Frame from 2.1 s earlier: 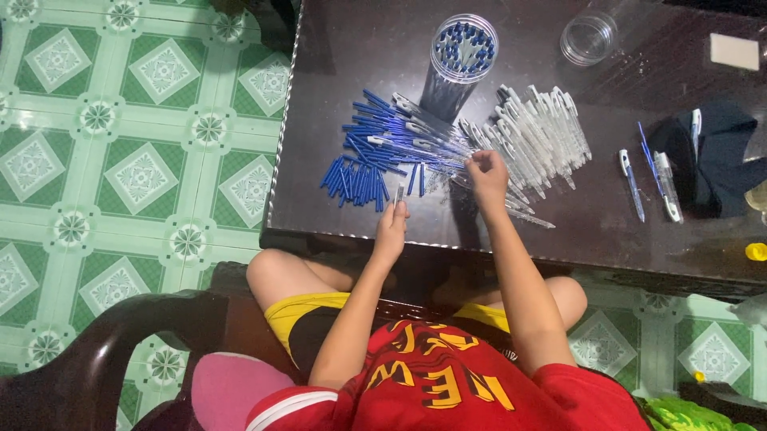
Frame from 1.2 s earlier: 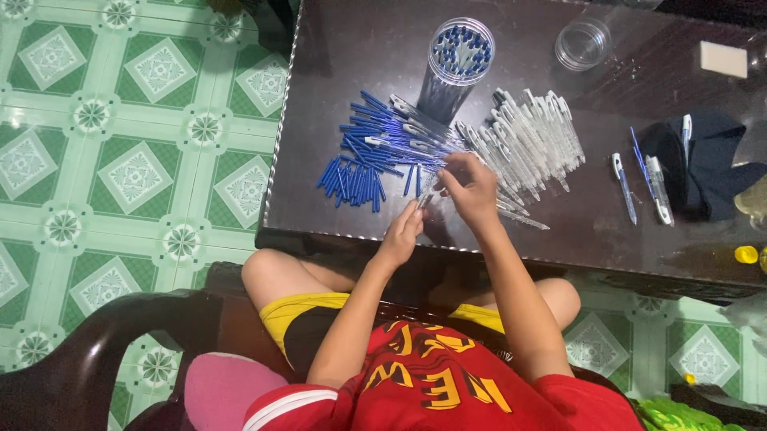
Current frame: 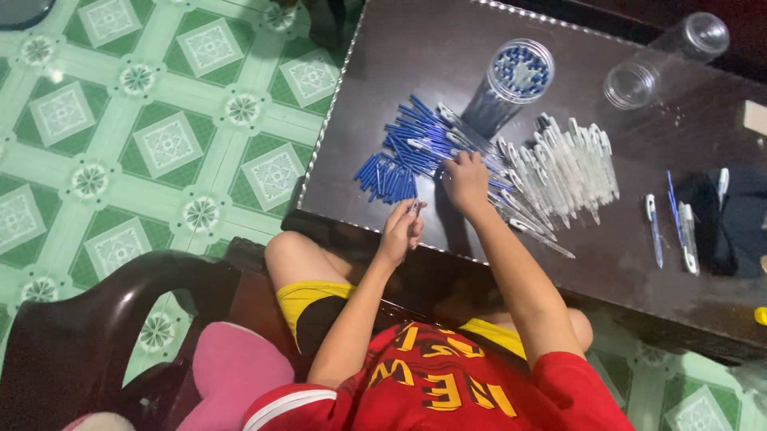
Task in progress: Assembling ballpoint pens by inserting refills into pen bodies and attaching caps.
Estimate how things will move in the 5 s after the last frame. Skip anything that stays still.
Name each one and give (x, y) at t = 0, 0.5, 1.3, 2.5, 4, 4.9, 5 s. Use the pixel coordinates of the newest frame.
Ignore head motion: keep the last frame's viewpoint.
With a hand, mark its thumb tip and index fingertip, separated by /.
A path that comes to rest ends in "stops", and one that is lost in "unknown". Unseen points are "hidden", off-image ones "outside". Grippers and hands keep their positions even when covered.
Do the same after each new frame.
clear pen barrel with white clip: (413, 213) (414, 213) (447, 208) (437, 219) (410, 250) (414, 254) (416, 252)
thin blue ink refill: hidden (457, 135) (473, 160) hidden (419, 194) (478, 197) (483, 198)
short blue plastic tube: hidden hidden hidden hidden (452, 188) (562, 186) (564, 190)
left hand: (414, 210)/(425, 201) (411, 191)/(408, 165) (447, 190)/(453, 166) (441, 215)/(453, 212) (424, 215)/(434, 214) stops
right hand: (446, 172)/(445, 166) (465, 136)/(466, 132) (494, 136)/(491, 129) (473, 187)/(473, 177) (454, 177)/(454, 170) (570, 182)/(569, 183) (573, 183)/(577, 187)

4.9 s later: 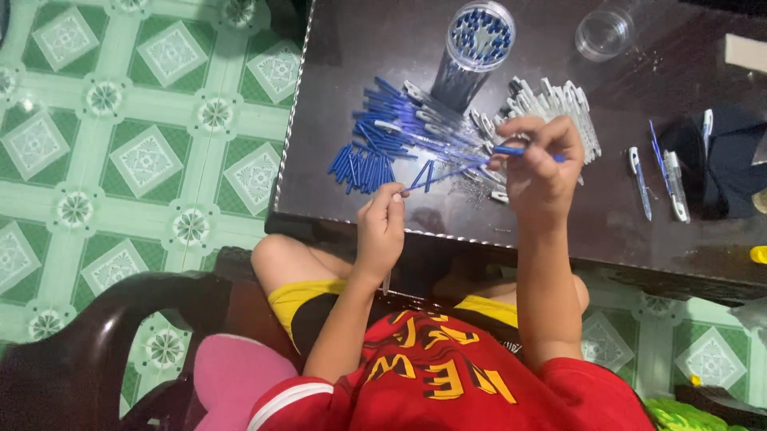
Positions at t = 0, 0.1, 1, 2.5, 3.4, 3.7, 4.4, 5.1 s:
clear pen barrel with white clip: (391, 243) (391, 241) (393, 244) (391, 232) (434, 232) (437, 235) (430, 241) (495, 132)
thin blue ink refill: (446, 176) (450, 176) (449, 179) (450, 215) hidden hidden hidden hidden
short blue plastic tube: (527, 153) (530, 158) (537, 150) (517, 203) hidden hidden hidden hidden
left hand: (395, 198)/(409, 194) (392, 198)/(406, 195) (389, 202)/(405, 196) (404, 228)/(423, 218) (430, 232)/(442, 209) (434, 236)/(445, 217) (437, 234)/(445, 215) (429, 205)/(429, 193)
right hand: (533, 149)/(536, 150) (536, 149)/(544, 152) (551, 138)/(531, 136) (486, 210)/(473, 210) (461, 216)/(456, 211) (462, 215)/(452, 205) (440, 195)/(421, 198) (514, 118)/(508, 115)

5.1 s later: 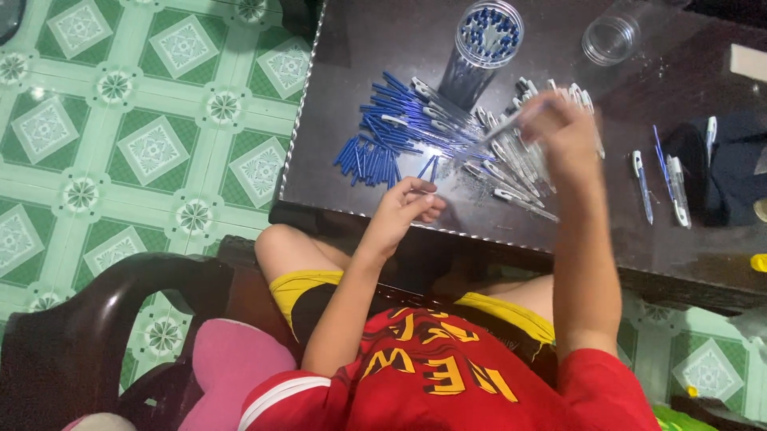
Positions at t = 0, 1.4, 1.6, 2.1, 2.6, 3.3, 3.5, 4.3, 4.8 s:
clear pen barrel with white clip: hidden hidden hidden hidden hidden (390, 205) (402, 206) (428, 199) (435, 202)
left hand: (434, 199)/(434, 188) (379, 184)/(380, 185) (383, 185)/(379, 187) (396, 189)/(386, 193) (398, 183)/(386, 194) (387, 181)/(404, 186) (403, 188)/(418, 189) (431, 195)/(441, 179) (433, 203)/(447, 186)
right hand: (523, 114)/(518, 111) (504, 24)/outside (504, 35)/(514, 0) (513, 163)/(522, 152) (527, 149)/(533, 149) (456, 196)/(459, 183) (455, 190)/(455, 182) (468, 165)/(466, 167) (462, 177)/(458, 180)

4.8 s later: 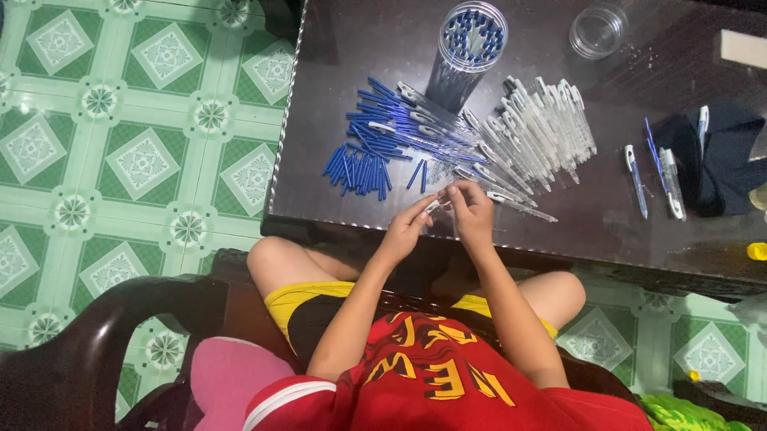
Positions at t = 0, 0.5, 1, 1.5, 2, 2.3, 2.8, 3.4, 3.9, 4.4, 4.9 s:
clear pen barrel with white clip: (427, 212) (420, 211) (408, 198) (406, 198) (389, 195) (367, 188) (371, 185) (380, 190) (399, 212) stops
thin blue ink refill: hidden hidden hidden hidden hidden hidden (400, 118) (401, 160) (431, 184) (438, 189) (417, 203)
left hand: (425, 212)/(438, 195) (420, 213)/(432, 194) (404, 199)/(417, 179) (404, 201)/(419, 181) (384, 197)/(392, 176) (364, 193)/(368, 172) (367, 191)/(371, 171) (377, 193)/(383, 170) (402, 210)/(416, 195) (409, 210)/(425, 197) (414, 210)/(419, 202)
right hand: (452, 186)/(448, 188) (438, 189)/(435, 192) (432, 173)/(426, 175) (434, 175)/(428, 179) (415, 156)/(413, 157) (405, 121)/(401, 115) (403, 119)/(401, 115) (419, 137)/(423, 136) (461, 160)/(465, 161) (471, 161)/(475, 162) (416, 193)/(421, 189)

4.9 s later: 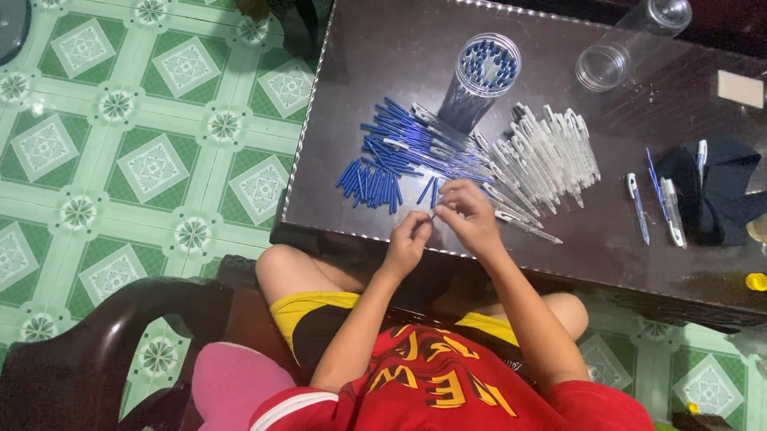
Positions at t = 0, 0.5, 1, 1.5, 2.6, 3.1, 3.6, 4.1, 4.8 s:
clear pen barrel with white clip: (419, 225) (395, 210) (396, 210) (418, 225) (411, 231) (405, 236) (431, 227) (436, 235) (540, 47)
thin blue ink refill: (433, 217) (399, 203) (404, 198) (448, 208) (449, 213) hidden hidden hidden hidden
short blue plastic tube: (425, 190) (425, 189) (428, 191) (468, 200) (471, 204) (460, 213) hidden hidden hidden
left hand: (429, 224)/(434, 217) (395, 206)/(403, 206) (403, 204)/(410, 204) (442, 213)/(450, 211) (441, 215)/(449, 215) (445, 216)/(453, 217) (433, 215)/(453, 193) (434, 217)/(449, 188) (407, 204)/(415, 210)
right hand: (434, 207)/(438, 204) (428, 187)/(436, 189) (423, 190)/(426, 187) (482, 198)/(468, 192) (481, 196)/(470, 194) (474, 205)/(468, 197) (446, 223)/(437, 194) (450, 228)/(437, 208) (573, 24)/(569, 22)

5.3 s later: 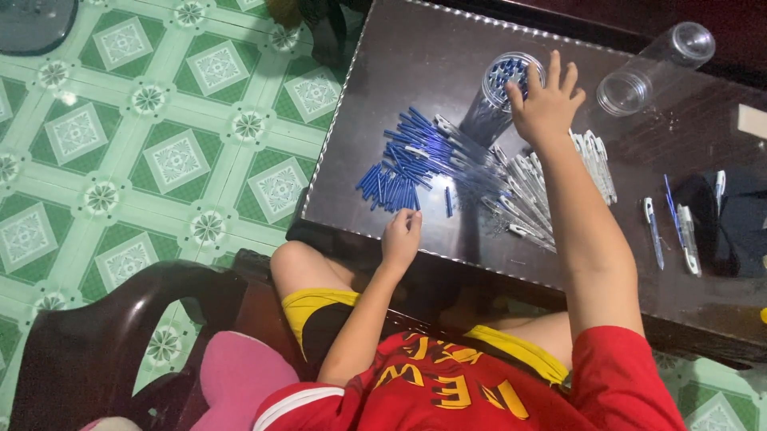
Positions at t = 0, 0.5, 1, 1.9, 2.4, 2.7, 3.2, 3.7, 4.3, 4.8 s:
clear pen barrel with white clip: hidden hidden hidden (411, 244) (413, 246) (413, 246) (415, 234) (423, 228) (421, 226) (403, 220)
left hand: (418, 213)/(418, 220) (421, 224)/(419, 225) (424, 233)/(423, 235) (416, 221)/(420, 222) (418, 224)/(423, 226) (418, 224)/(423, 226) (422, 222)/(427, 228) (429, 223)/(436, 228) (426, 220)/(431, 237) (398, 214)/(411, 223)
right hand: (508, 78)/(531, 58) (545, 199)/(557, 190) (547, 203)/(552, 204) (457, 220)/(459, 211) (466, 211)/(466, 203) (449, 212)/(453, 209) (450, 202)/(458, 200) (434, 206)/(435, 202) (428, 214)/(430, 213) (447, 162)/(444, 152)

